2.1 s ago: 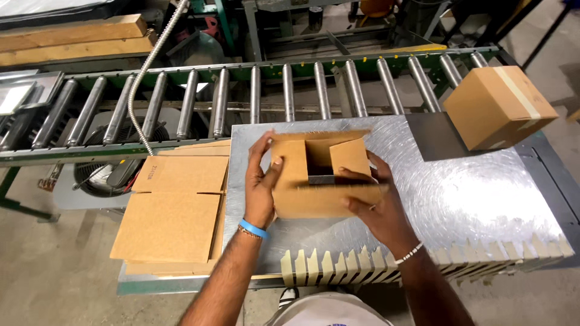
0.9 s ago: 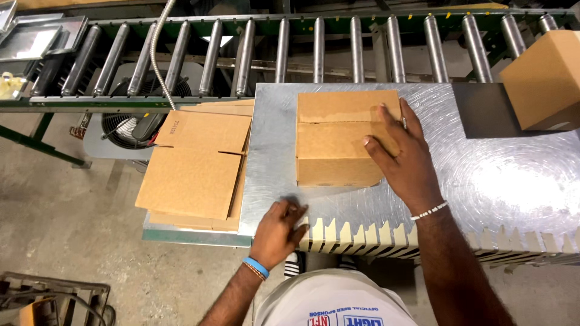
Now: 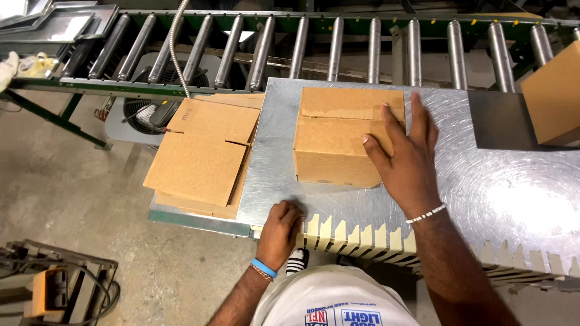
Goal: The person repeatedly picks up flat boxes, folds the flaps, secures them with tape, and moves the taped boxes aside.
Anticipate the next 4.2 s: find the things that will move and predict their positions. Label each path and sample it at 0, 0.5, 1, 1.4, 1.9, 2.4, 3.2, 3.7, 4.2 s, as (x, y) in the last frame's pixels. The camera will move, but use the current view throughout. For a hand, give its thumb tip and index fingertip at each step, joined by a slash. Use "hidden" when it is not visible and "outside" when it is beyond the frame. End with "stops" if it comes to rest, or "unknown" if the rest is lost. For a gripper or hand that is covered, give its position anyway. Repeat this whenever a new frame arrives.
strip of masking tape: (299, 237) (284, 263) (262, 285) (360, 131) (316, 109) (323, 108) (323, 107) (333, 113) (329, 112)
left hand: (299, 218)/(301, 217) (282, 263)/(282, 266) (275, 266)/(272, 258) (327, 116)/(320, 100) (280, 105)/(274, 103) (287, 111)/(283, 109) (319, 129)/(317, 103) stops
right hand: (368, 140)/(384, 109) (370, 142)/(356, 121) (366, 136)/(341, 118) (366, 121)/(355, 133) (366, 118)/(367, 131) (375, 110)/(369, 113) (367, 106)/(362, 120) (393, 118)/(398, 128) (395, 110)/(407, 123)

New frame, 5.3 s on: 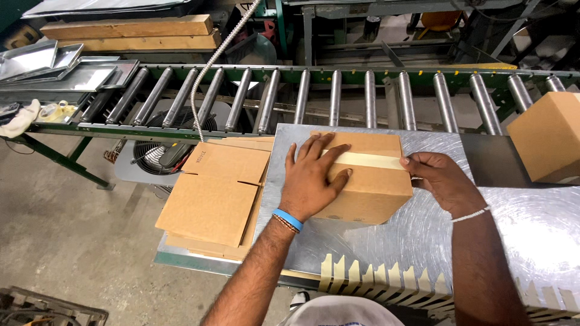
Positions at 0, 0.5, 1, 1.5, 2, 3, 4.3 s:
left hand: (345, 173)/(348, 147) (349, 173)/(347, 148) (348, 173)/(341, 146) (349, 172)/(339, 146) (350, 174)/(339, 141) (304, 160)/(306, 153) (313, 154)/(309, 158)
right hand: (401, 158)/(408, 171) (410, 147)/(426, 155) (404, 157)/(418, 167) (407, 150)/(425, 159) (399, 154)/(409, 169) stops

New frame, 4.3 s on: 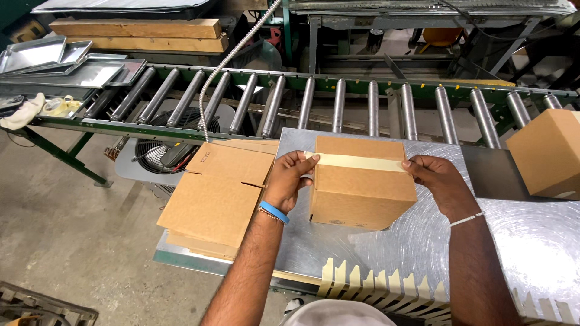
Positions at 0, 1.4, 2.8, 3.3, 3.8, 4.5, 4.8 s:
small cardboard box: (362, 182) (361, 181) (361, 179) (356, 178) (358, 175) (342, 192) (344, 200)
strip of masking tape: (360, 163) (359, 161) (357, 158) (353, 159) (358, 174) (342, 200) (338, 207)
left hand: (319, 157)/(314, 161) (308, 162)/(308, 173) (427, 199)/(403, 159) (421, 195)/(396, 153) (310, 156)/(309, 156) (300, 193)/(294, 170) (294, 197)/(291, 172)
right hand: (401, 162)/(415, 179) (400, 158)/(401, 170) (397, 154)/(384, 169) (405, 195)/(401, 193) (433, 175)/(405, 168) (392, 221)/(402, 192) (391, 230)/(399, 203)

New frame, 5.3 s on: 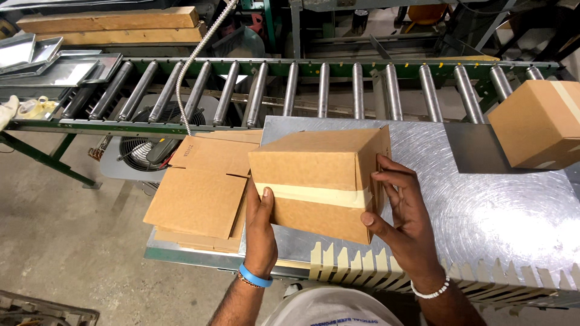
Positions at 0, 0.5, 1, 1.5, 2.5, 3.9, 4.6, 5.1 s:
small cardboard box: (319, 184) (333, 154) (336, 170) (338, 195) (333, 168) (340, 173) stops
strip of masking tape: (315, 260) (315, 260) (315, 260) (315, 260) (315, 260) (315, 260) (320, 268) (312, 291)
left hand: (267, 189)/(262, 161) (254, 187)/(275, 178) (297, 188)/(289, 157) (294, 225)/(289, 188) (315, 172)/(302, 131) (324, 217)/(318, 211) (319, 242)/(317, 240) (290, 302)/(297, 294)
right hand: (365, 212)/(374, 178) (397, 197)/(398, 169) (370, 198)/(386, 162) (377, 227)/(393, 199) (358, 176)/(353, 162) (355, 175)/(347, 155) (348, 180)/(347, 155) (349, 178)/(348, 156)

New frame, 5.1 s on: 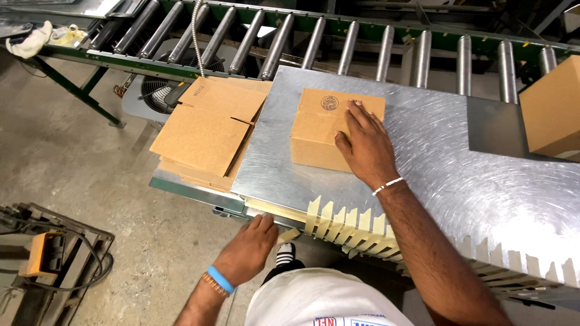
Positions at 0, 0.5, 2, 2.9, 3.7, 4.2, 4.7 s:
strip of masking tape: (287, 235) (290, 226) (322, 104) (321, 109) (325, 115) (329, 117) (323, 113)
left hand: (265, 242)/(274, 237) (288, 214)/(284, 197) (304, 92)/(295, 86) (294, 108)/(286, 103) (298, 116)/(295, 117) (297, 108)/(298, 116) (306, 127)/(310, 100)
right hand: (341, 135)/(346, 113) (342, 135)/(338, 114) (341, 117)/(342, 128) (348, 111)/(352, 118) (345, 111)/(351, 119) stops

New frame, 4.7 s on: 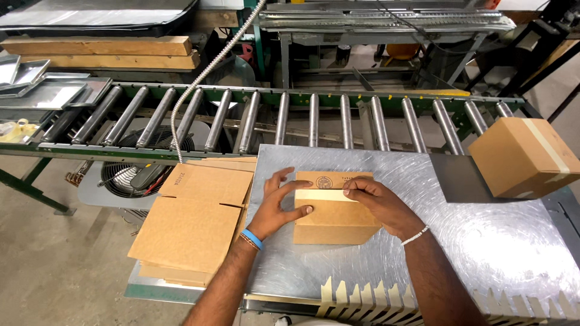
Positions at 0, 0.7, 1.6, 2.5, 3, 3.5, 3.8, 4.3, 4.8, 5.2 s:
small cardboard box: (335, 207) (334, 209) (335, 207) (334, 208) (335, 208) (332, 207) (335, 206) (333, 205) (344, 205) (467, 160)
strip of masking tape: (328, 195) (333, 195) (332, 195) (333, 196) (335, 196) (332, 195) (336, 195) (335, 192) (346, 190) (475, 144)
left hand: (312, 209)/(309, 181) (309, 214)/(308, 187) (309, 212)/(309, 186) (309, 211)/(308, 185) (349, 222)/(347, 188) (378, 233)/(342, 188) (325, 217)/(302, 183) (323, 213)/(303, 184) (318, 207)/(313, 172) (304, 237)/(293, 217)
right hand: (346, 193)/(354, 200) (368, 194)/(377, 201) (367, 194)/(379, 205) (368, 194)/(387, 205) (372, 194)/(365, 199) (371, 193)/(365, 198) (373, 192)/(361, 198) (371, 200)/(373, 207) (355, 243)/(371, 193) (435, 181)/(489, 166)

